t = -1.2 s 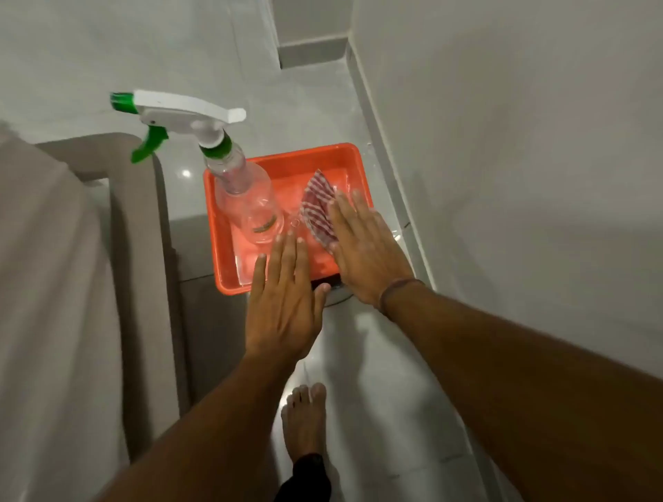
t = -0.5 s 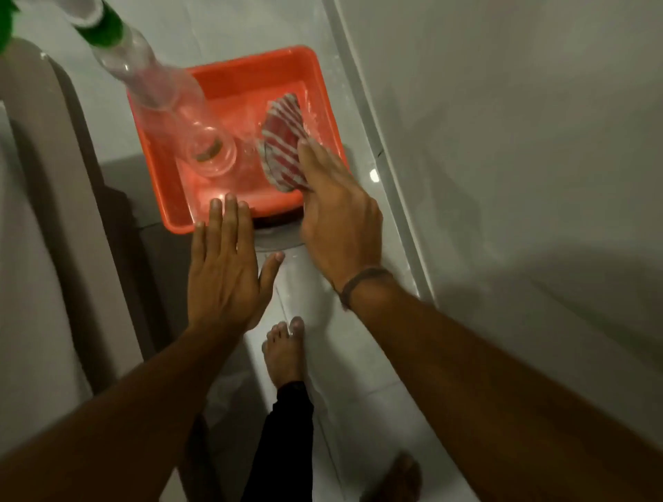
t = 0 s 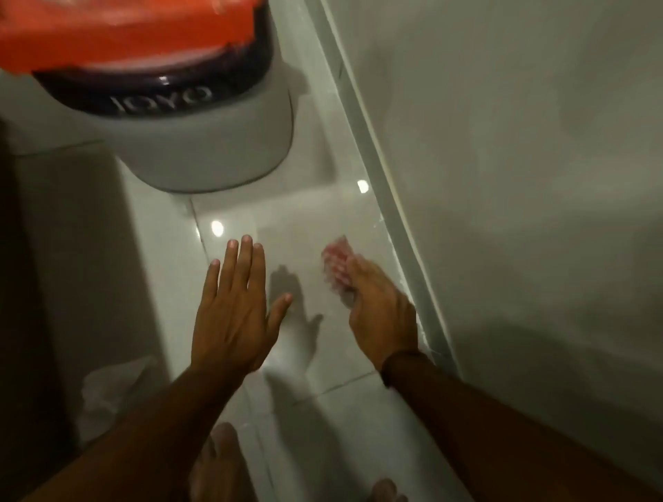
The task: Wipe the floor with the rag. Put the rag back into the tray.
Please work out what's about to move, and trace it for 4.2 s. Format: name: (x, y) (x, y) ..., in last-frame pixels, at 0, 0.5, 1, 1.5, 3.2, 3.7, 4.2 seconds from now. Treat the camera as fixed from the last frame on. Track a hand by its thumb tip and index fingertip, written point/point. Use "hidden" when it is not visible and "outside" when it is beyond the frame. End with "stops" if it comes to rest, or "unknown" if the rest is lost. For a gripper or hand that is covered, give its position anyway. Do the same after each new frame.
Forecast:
red and white checked rag: (338, 265) (375, 225) (386, 228) (416, 314) (417, 325) hidden hidden
left hand: (290, 293)/(254, 245) (294, 302)/(266, 264) (292, 302)/(265, 264) (292, 301)/(264, 263) (294, 301)/(267, 264) (312, 426)/(274, 364) (114, 73)/outside
right hand: (358, 296)/(352, 260) (341, 251)/(355, 222) (364, 256)/(372, 231) (396, 347)/(405, 321) (416, 360)/(403, 332) outside/(486, 484) (312, 115)/outside

